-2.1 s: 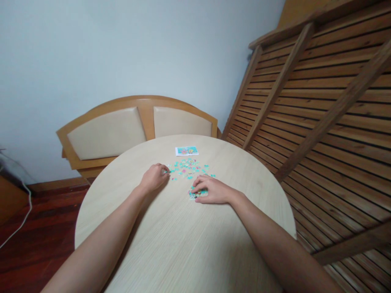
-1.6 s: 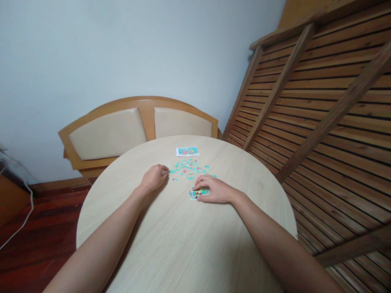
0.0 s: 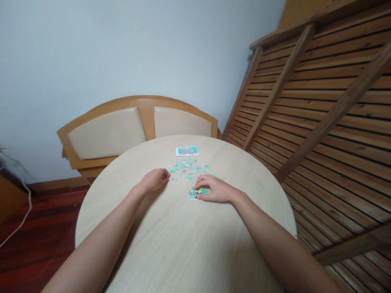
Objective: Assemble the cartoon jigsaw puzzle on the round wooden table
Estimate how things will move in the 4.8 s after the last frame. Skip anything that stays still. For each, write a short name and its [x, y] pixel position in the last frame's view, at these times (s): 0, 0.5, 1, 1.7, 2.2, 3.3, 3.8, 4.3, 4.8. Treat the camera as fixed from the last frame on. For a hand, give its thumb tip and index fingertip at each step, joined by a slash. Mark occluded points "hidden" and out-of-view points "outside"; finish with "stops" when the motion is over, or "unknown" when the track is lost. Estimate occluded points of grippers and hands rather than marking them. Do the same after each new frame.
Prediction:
small pink and teal puzzle piece: hidden hidden hidden hidden hidden hidden hidden [185, 178] [193, 182]
left hand: [167, 179]/[168, 178] [167, 180]/[168, 179] [168, 179]/[168, 179] [166, 173]/[165, 175] [166, 173]/[169, 171] [164, 175]/[164, 174] [169, 174]/[171, 172] [185, 178]/[186, 178] [192, 181]/[193, 182]
right hand: [198, 198]/[194, 192] [213, 174]/[210, 171] [215, 177]/[211, 174] [214, 177]/[211, 174] [214, 177]/[211, 174] [215, 177]/[211, 175] [214, 177]/[210, 174] [197, 193]/[194, 186] [198, 192]/[193, 185]

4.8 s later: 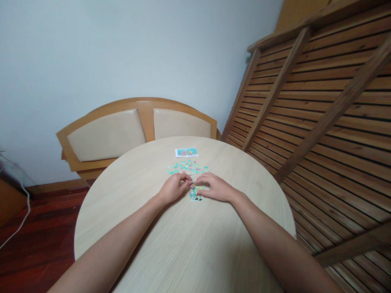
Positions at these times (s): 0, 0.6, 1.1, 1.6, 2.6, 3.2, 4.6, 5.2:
left hand: [192, 182]/[193, 183] [195, 183]/[194, 184] [194, 188]/[194, 183] [193, 189]/[194, 184] [191, 190]/[192, 187] [193, 189]/[193, 186] [190, 185]/[190, 186] [193, 187]/[193, 189]

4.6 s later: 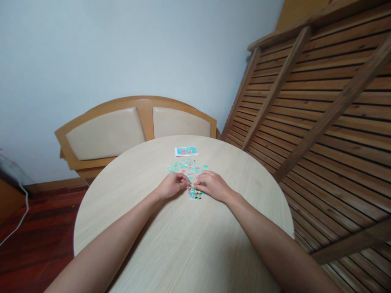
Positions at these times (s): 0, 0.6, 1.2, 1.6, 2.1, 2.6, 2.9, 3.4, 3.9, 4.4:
left hand: [190, 184]/[189, 185] [192, 186]/[192, 188] [190, 186]/[191, 188] [189, 187]/[190, 188] [186, 183]/[186, 182] [164, 171]/[165, 171] [175, 176]/[175, 176] [173, 177]/[174, 177] [179, 179]/[180, 180] [165, 171]/[165, 168]

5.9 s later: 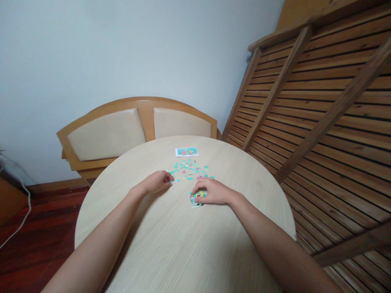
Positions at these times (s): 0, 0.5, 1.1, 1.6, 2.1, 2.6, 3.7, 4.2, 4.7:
small teal and white puzzle piece: [172, 182] [172, 183] [173, 184] [184, 188] [190, 191] stops
left hand: [171, 184]/[172, 184] [171, 185]/[172, 184] [173, 187]/[173, 185] [184, 186]/[183, 188] [191, 188]/[189, 190] [191, 189]/[190, 192] [189, 189]/[189, 193] [189, 189]/[189, 189] [189, 187]/[191, 178]

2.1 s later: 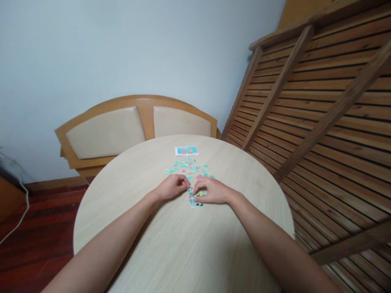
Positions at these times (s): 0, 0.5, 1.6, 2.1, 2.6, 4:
left hand: [190, 187]/[189, 189] [191, 188]/[189, 191] [189, 188]/[189, 192] [189, 188]/[189, 188] [189, 186]/[191, 177] [185, 181]/[184, 172]
right hand: [194, 201]/[192, 197] [194, 201]/[193, 196] [194, 202]/[190, 194] [194, 202]/[191, 195] [194, 203]/[191, 194] [186, 173]/[189, 167]

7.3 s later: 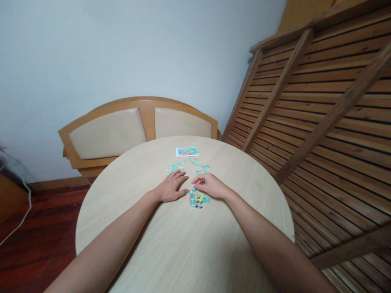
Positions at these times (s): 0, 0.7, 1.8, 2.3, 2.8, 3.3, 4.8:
left hand: [188, 191]/[188, 178] [188, 191]/[188, 178] [187, 192]/[188, 178] [187, 192]/[188, 178] [188, 192]/[188, 179] [188, 192]/[188, 179] [167, 172]/[169, 170]
right hand: [193, 187]/[192, 186] [193, 189]/[192, 188] [195, 191]/[192, 189] [194, 191]/[191, 189] [194, 191]/[191, 190] [194, 191]/[191, 190] [210, 176]/[209, 175]

